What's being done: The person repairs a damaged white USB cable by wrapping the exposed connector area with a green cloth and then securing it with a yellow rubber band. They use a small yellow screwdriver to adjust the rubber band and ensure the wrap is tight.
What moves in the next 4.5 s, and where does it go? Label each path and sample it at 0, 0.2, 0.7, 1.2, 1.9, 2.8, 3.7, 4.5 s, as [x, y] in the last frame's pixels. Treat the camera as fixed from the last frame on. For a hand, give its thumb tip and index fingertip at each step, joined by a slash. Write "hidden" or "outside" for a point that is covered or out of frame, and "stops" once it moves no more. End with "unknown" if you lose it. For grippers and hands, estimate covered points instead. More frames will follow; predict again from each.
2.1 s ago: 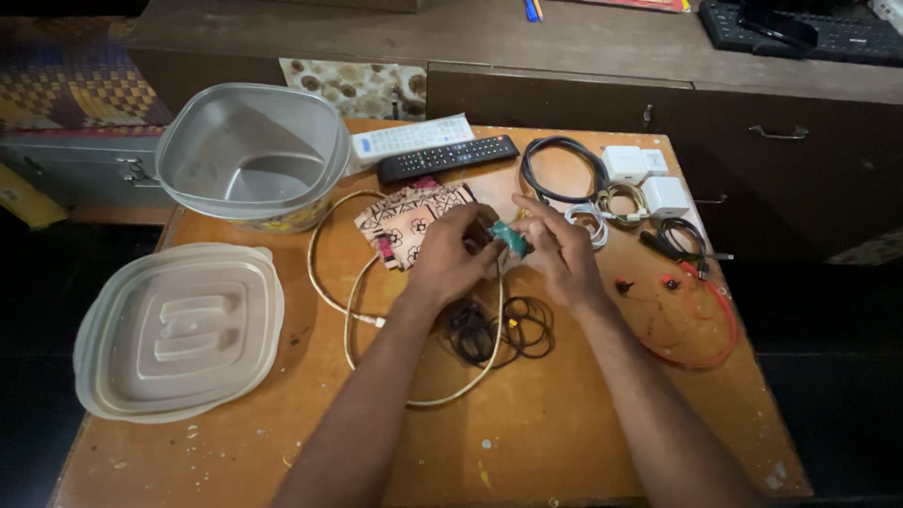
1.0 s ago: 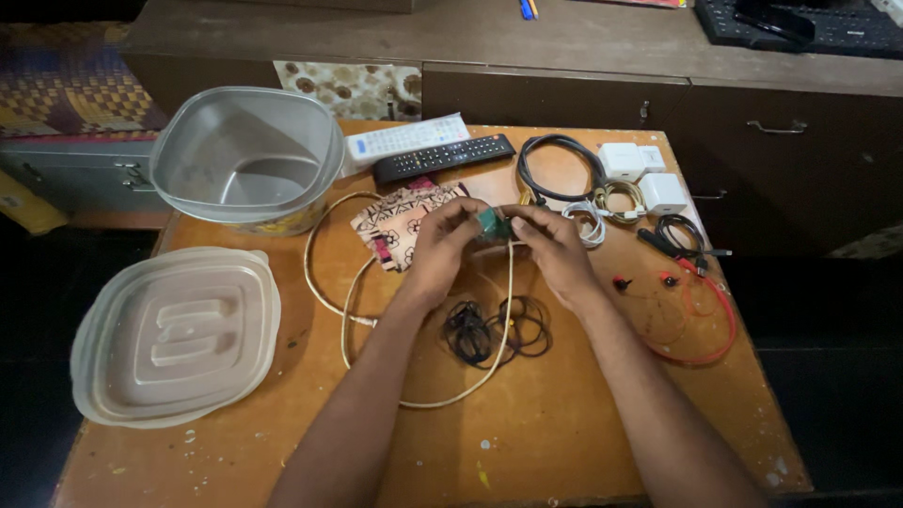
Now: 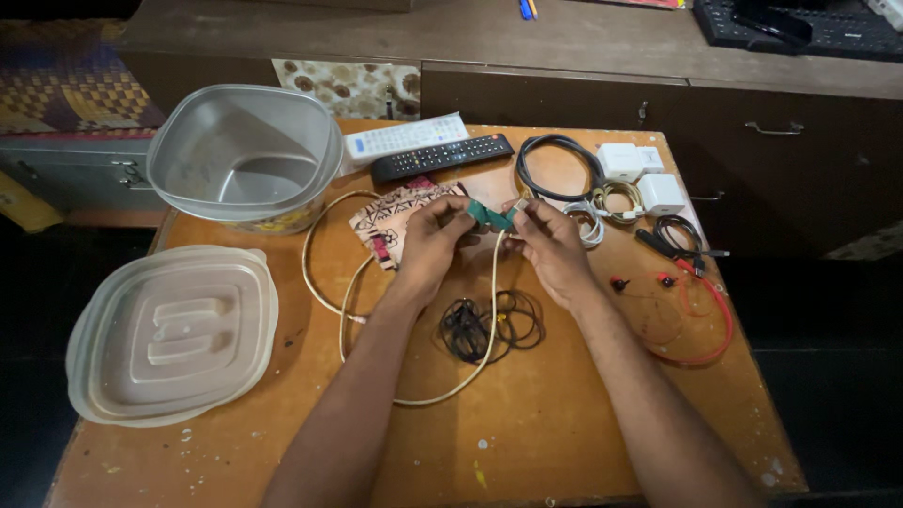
green tape strip: [488, 216] [488, 215] [483, 209] [479, 206] [481, 205] [487, 204] [516, 205] [512, 206]
left hand: [469, 215]/[476, 208] [470, 214]/[476, 209] [461, 211]/[468, 209] [450, 203]/[457, 201] [449, 204]/[455, 198] [449, 216]/[453, 185] [433, 176]/[478, 187] [479, 219]/[493, 216]
right hand: [519, 214]/[505, 211] [520, 214]/[505, 210] [522, 211]/[507, 206] [524, 211]/[509, 207] [533, 212]/[518, 204] [537, 211]/[524, 197] stops

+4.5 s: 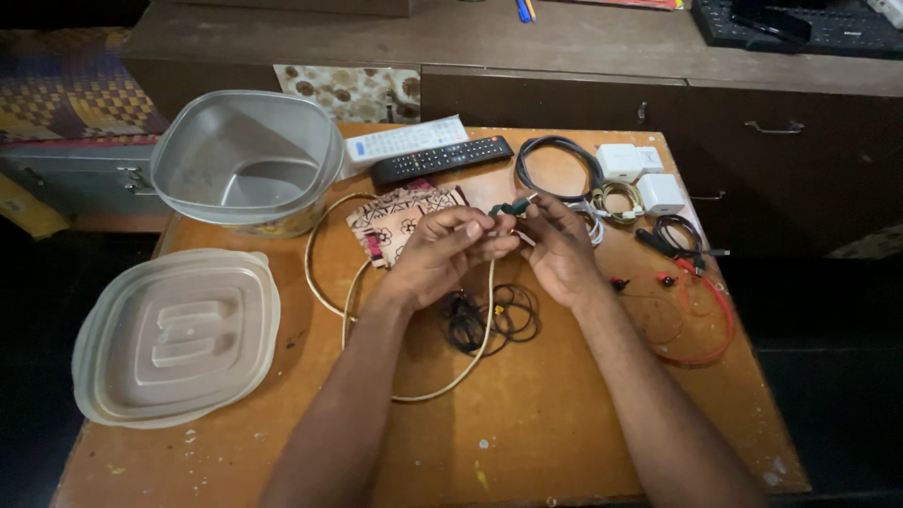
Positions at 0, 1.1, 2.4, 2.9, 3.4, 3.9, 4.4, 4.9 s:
green tape strip: [508, 209] [509, 214] [500, 228] [499, 228] [501, 229] [509, 233] [502, 238] [500, 247]
left hand: [476, 223]/[490, 219] [499, 245]/[496, 222] [490, 229]/[499, 215] [487, 231]/[490, 218] [485, 232]/[485, 219] [488, 237]/[483, 226] [490, 242]/[488, 237] [484, 235]/[482, 230]
right hand: [534, 212]/[523, 194] [527, 216]/[525, 207] [515, 231]/[508, 226] [513, 232]/[507, 229] [514, 235]/[508, 232] [531, 225]/[513, 221] [512, 246]/[504, 234] [514, 247]/[501, 228]

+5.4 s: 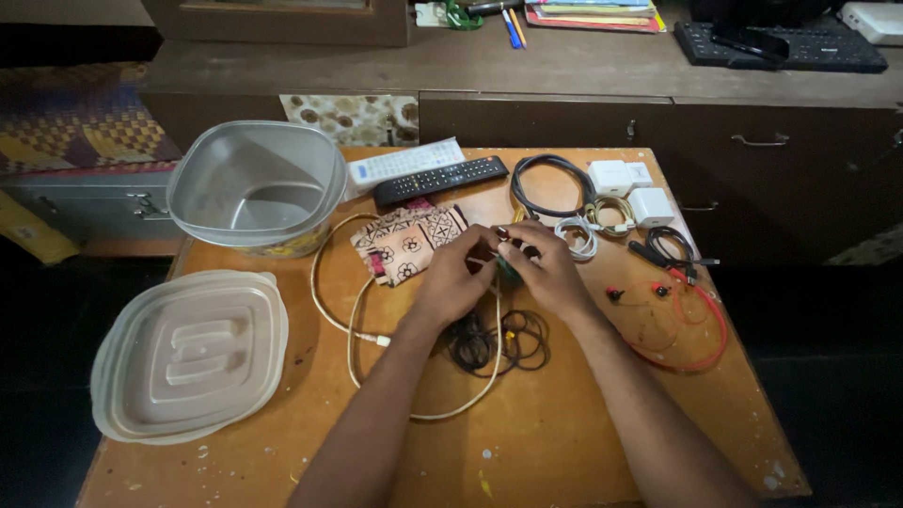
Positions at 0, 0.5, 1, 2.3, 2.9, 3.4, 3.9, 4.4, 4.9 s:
green tape strip: [505, 265] [523, 269] [525, 275] [464, 235] [466, 234] [461, 231] [459, 231] [475, 245] [483, 250]
left hand: [493, 262]/[495, 243] [506, 274]/[493, 234] [511, 290]/[522, 268] [475, 241]/[476, 232] [470, 241]/[473, 227] [462, 233]/[463, 223] [456, 232]/[453, 224] [455, 260]/[463, 221] [451, 236]/[455, 217]
right hand: [502, 247]/[501, 232] [511, 242]/[505, 233] [512, 243]/[505, 234] [510, 237]/[495, 235] [509, 236]/[496, 233] [508, 237]/[494, 234] [508, 239]/[494, 232] [528, 239]/[512, 234] [518, 239]/[499, 228]

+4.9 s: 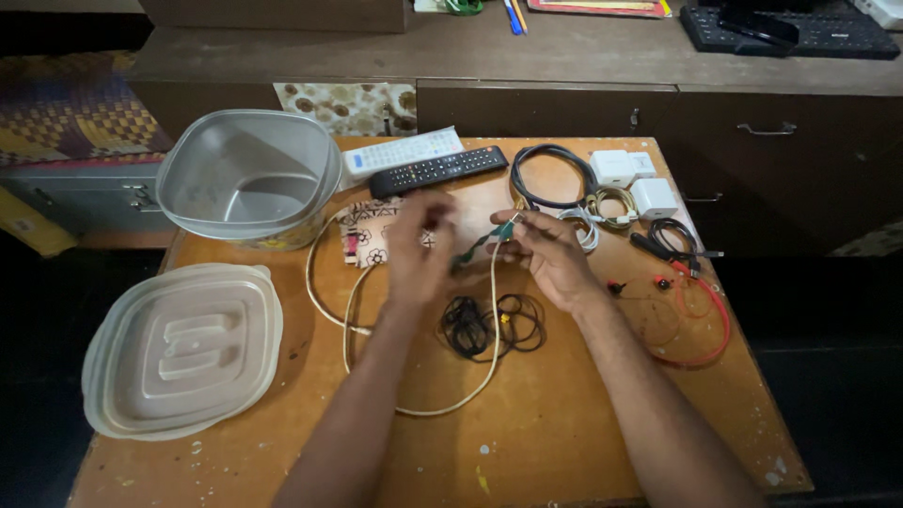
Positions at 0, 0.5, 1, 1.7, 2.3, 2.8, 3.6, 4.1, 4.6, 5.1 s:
green tape strip: [483, 241] [488, 234] [484, 223] [497, 234] [500, 237] [508, 231] [491, 236] [490, 236] [489, 233] [482, 225]
left hand: [449, 227]/[453, 207] [492, 242]/[488, 229] [463, 217]/[464, 208] [466, 217]/[474, 213] [468, 220]/[465, 218] [478, 233]/[472, 216] [480, 236]/[480, 228] [475, 237]/[476, 231] [475, 233]/[474, 231] [458, 227]/[458, 220]
right hand: [519, 230]/[499, 218] [517, 230]/[500, 212] [509, 234]/[502, 231] [509, 236]/[507, 239] [520, 244]/[520, 249] [527, 232]/[521, 233] [532, 220]/[531, 192] [510, 229]/[503, 222] [507, 231]/[498, 225] [521, 221]/[512, 212]

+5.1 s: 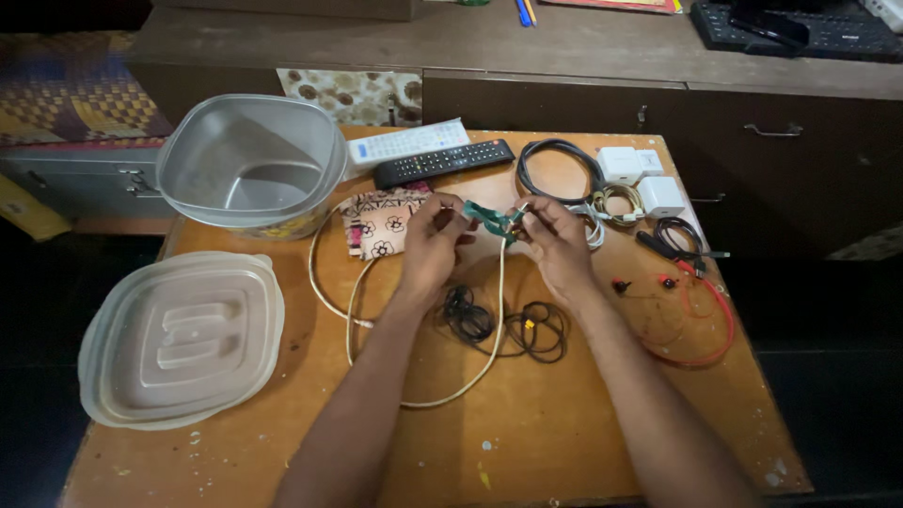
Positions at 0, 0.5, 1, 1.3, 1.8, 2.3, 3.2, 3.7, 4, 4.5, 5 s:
white USB cable: [499, 336] [498, 331] [506, 329] [510, 330] [503, 328] [505, 334] [515, 326] [547, 338] [560, 368] outside hidden
green tape strip: [487, 219] [478, 219] [464, 214] [424, 201] [452, 226] [479, 225] [499, 246] [517, 210] [489, 207] [440, 244] [374, 325]
left hand: [463, 220]/[463, 213] [453, 210]/[456, 209] [429, 200]/[428, 197] [398, 195]/[390, 193] [437, 215]/[434, 204] [467, 218]/[464, 196] [486, 230]/[491, 221] [472, 228]/[469, 207] [452, 199]/[449, 185] [416, 274]/[404, 237] [340, 364]/[330, 317]
right hand: [526, 216]/[517, 206] [534, 215]/[525, 204] [533, 215]/[524, 200] [531, 216]/[524, 202] [528, 220]/[522, 207] [503, 242]/[499, 222] [546, 204]/[545, 193] [567, 203]/[566, 191] [540, 218]/[533, 206] [460, 296]/[466, 255] [385, 362]/[392, 332]

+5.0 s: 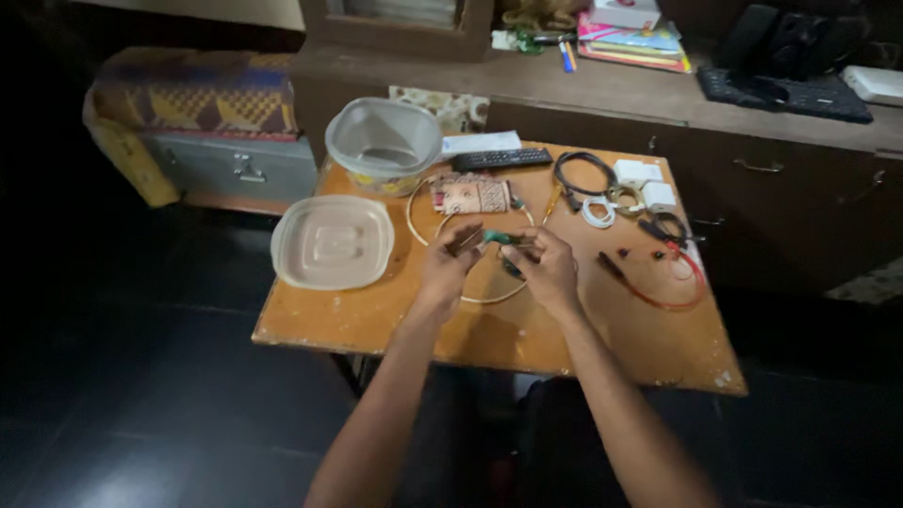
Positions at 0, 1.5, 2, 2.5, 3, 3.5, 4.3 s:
green tape strip: [497, 237] [441, 262] [444, 265] [440, 263] [445, 266] [425, 274] [425, 274]
pink patterned cloth: [471, 195] [471, 195] [471, 195] [471, 195] [471, 195] [471, 195] [569, 134]
left hand: [478, 251]/[478, 223] [427, 265]/[426, 246] [429, 259]/[425, 246] [430, 268]/[424, 247] [429, 259]/[427, 239] [497, 248]/[499, 232] [506, 206]/[494, 182]
right hand: [508, 250]/[513, 236] [485, 236]/[467, 233] [499, 242]/[479, 238] [504, 240]/[482, 238] [508, 238]/[488, 235] [528, 223]/[524, 204] [597, 138]/[599, 135]

